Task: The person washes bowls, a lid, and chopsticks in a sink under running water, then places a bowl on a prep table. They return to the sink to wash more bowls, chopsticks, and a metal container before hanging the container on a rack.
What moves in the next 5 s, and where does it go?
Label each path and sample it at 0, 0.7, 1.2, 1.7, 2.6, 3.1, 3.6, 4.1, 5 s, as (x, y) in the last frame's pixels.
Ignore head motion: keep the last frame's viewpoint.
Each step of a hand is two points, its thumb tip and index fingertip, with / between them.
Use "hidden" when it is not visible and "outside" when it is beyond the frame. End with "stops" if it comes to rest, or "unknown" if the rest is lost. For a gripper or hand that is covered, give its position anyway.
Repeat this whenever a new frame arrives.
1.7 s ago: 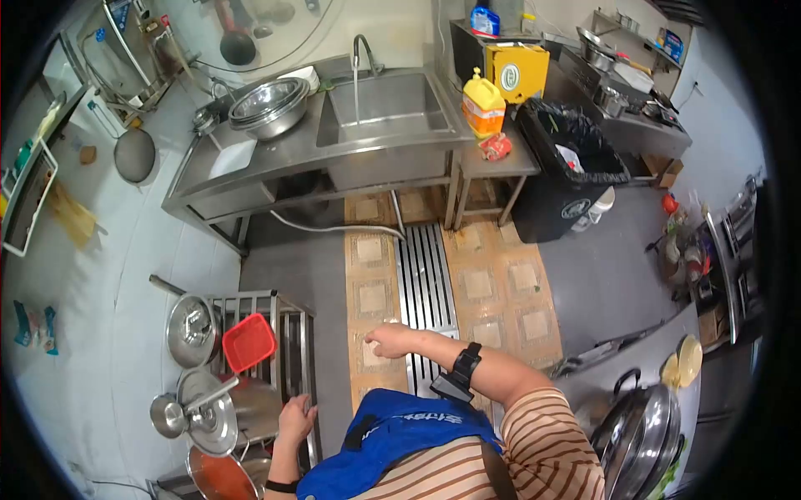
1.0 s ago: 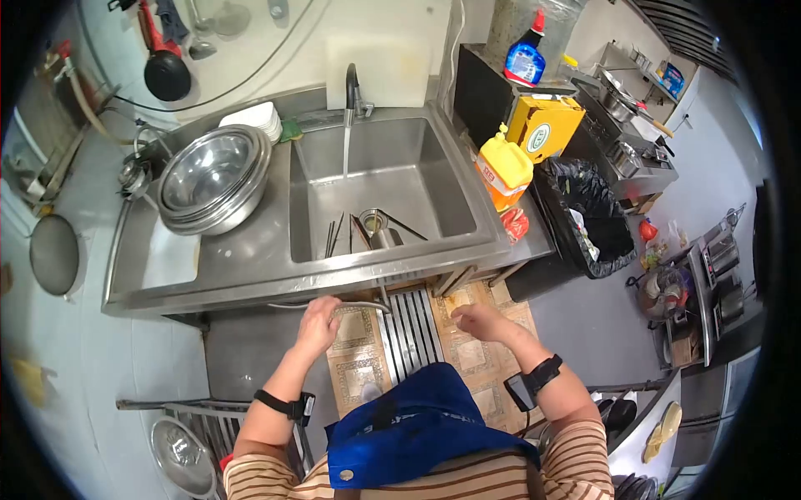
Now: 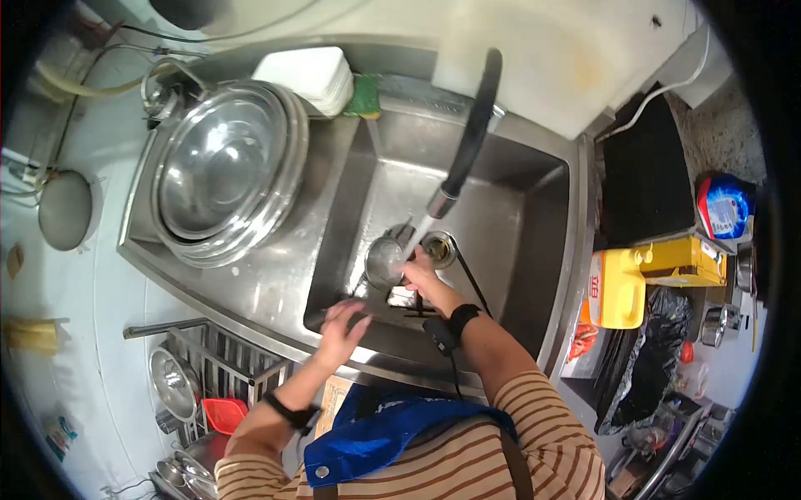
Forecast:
steel cup: (386, 260) (396, 248) (392, 248) (389, 247) (390, 244) (393, 286) (322, 308) (350, 337) (372, 308)
left hand: (372, 323)/(361, 308) (409, 292)/(420, 273) (412, 274)/(420, 261) (370, 244)/(381, 241) (383, 243)/(393, 239) (386, 261)/(388, 256) (365, 287)/(372, 283) (283, 293)/(305, 270) unknown
right hand: (395, 268)/(407, 249) (414, 261)/(433, 247) (389, 261)/(416, 240) (426, 245)/(411, 245) (417, 227)/(412, 224) (424, 292)/(436, 249) (295, 336)/(329, 289) (340, 336)/(369, 335) (367, 328)/(394, 311)

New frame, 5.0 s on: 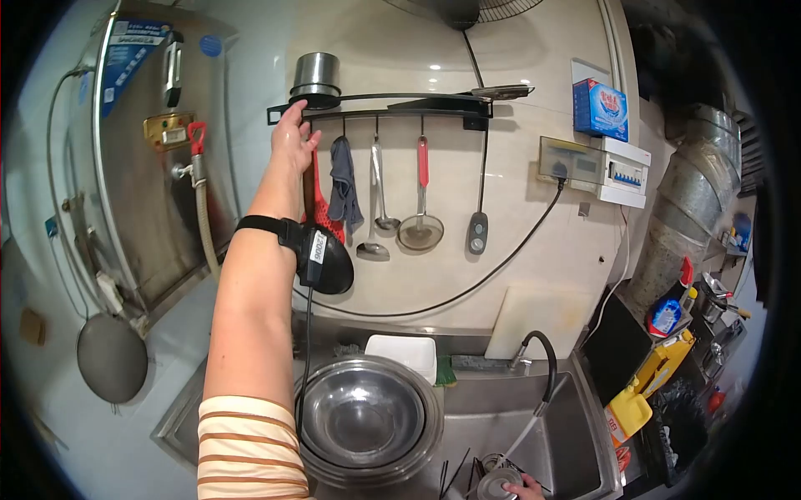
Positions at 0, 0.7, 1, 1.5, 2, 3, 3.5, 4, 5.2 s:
steel cup: (499, 485) (495, 468) (531, 467) (571, 498) outside hidden hidden (310, 70) hidden
nested steel cups: (315, 77) (309, 89) (450, 372) (524, 485) (528, 492) hidden hidden (308, 94) hidden
left hand: (300, 105)/(304, 101) (281, 102)/(282, 100) (426, 382)/(408, 362) (510, 494)/(501, 490) outside/(509, 495) unknown
right hand: (510, 487)/(516, 478) (507, 477)/(513, 472) (553, 474)/(521, 463) (577, 488)/(542, 478) (550, 488)/(514, 481) unknown

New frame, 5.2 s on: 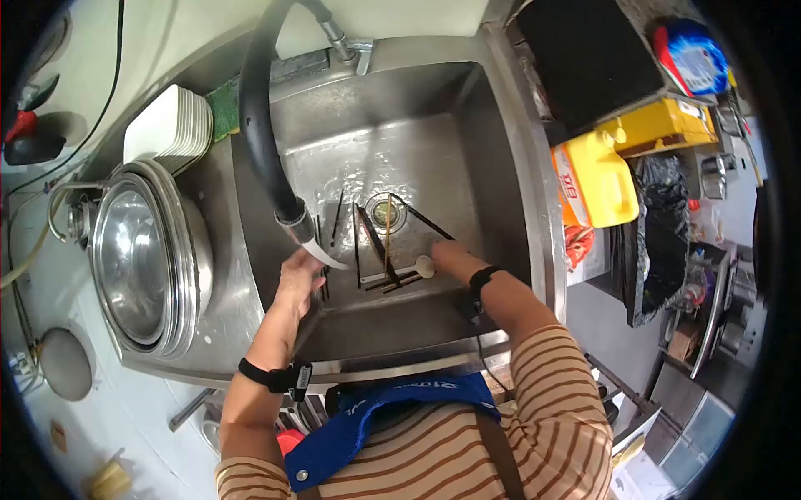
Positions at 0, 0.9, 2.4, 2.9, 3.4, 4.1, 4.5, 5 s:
white spoon: (419, 267) (333, 267) (218, 463) (240, 449) stops
left hand: (317, 255)/(322, 251) (318, 250)/(320, 248) (229, 463)/(231, 463) (249, 451)/(250, 450) (238, 445)/(237, 448) (279, 346)/(276, 335) (309, 268)/(304, 256) (293, 308)/(289, 296)
right hand: (439, 261)/(440, 258) (320, 250)/(326, 236) (297, 340)/(305, 318) (286, 347)/(297, 329) (292, 344)/(300, 331) (432, 240)/(439, 233) (420, 234)/(421, 227) (367, 249)/(360, 243)

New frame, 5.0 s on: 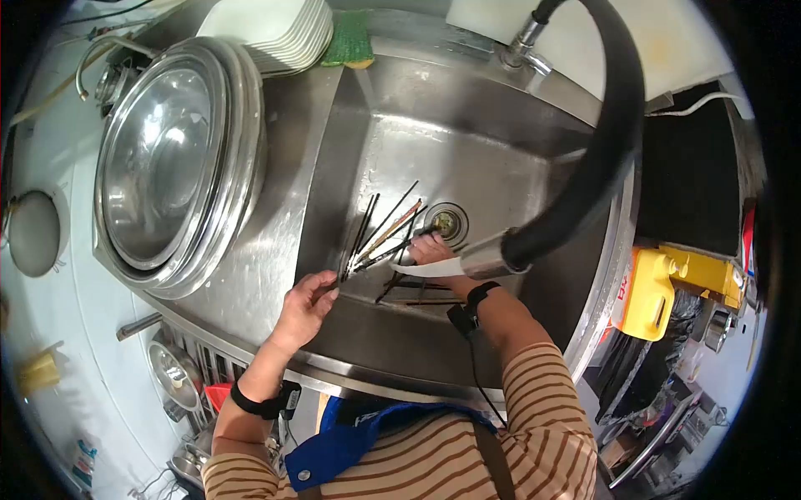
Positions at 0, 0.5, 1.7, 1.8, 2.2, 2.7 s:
bunch of dark chopsticks: (386, 240) (404, 243) (459, 268) (460, 270) (463, 272) hidden
small dark-handled knife: (392, 229) hidden hidden hidden (442, 261) (403, 282)
left hand: (333, 294)/(332, 278) (323, 320)/(323, 306) (350, 323)/(352, 308) (352, 324)/(355, 309) (358, 326)/(361, 312) (369, 318)/(371, 297)
right hand: (415, 253)/(411, 243) (410, 267)/(393, 244) (475, 284)/(476, 282) (464, 286)/(464, 285) (445, 287)/(444, 281) (409, 280)/(405, 276)

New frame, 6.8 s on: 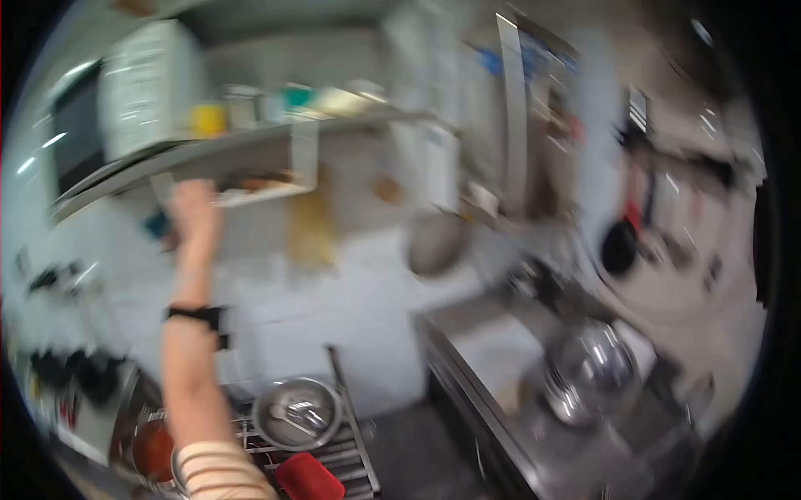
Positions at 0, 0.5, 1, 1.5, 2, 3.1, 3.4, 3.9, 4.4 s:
bunch of dark chopsticks: hidden (621, 499) outside outside (630, 474) (648, 467) (645, 468) (651, 454) (640, 447)

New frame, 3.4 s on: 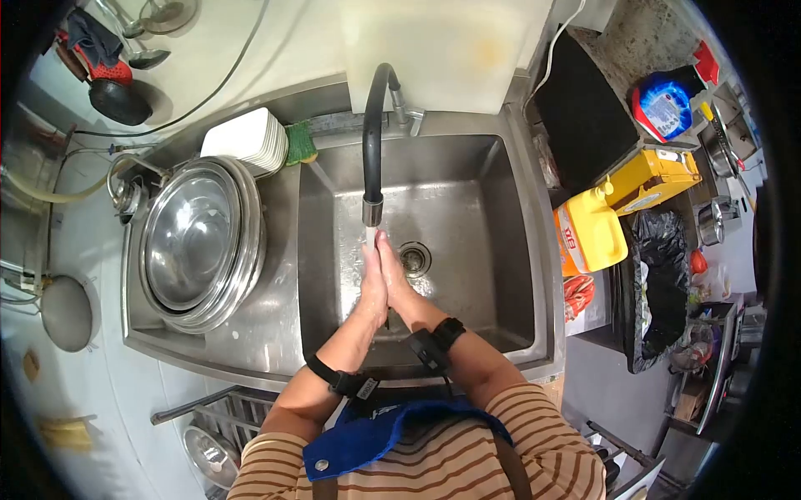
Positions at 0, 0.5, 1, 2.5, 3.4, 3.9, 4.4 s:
bunch of dark chopsticks: (383, 294) (363, 283) (343, 267) (426, 260) (372, 277) hidden hidden
left hand: (359, 241)/(381, 240) (343, 237)/(368, 235) (356, 250)/(353, 250) (353, 300)/(356, 300) (347, 253)/(346, 241) (379, 264)/(394, 250) (366, 250)/(378, 249)
right hand: (382, 240)/(370, 233) (370, 252)/(364, 238) (373, 251)/(346, 251) (418, 270)/(418, 257) (356, 276)/(360, 265) (371, 262)/(391, 239) (383, 233)/(366, 224)

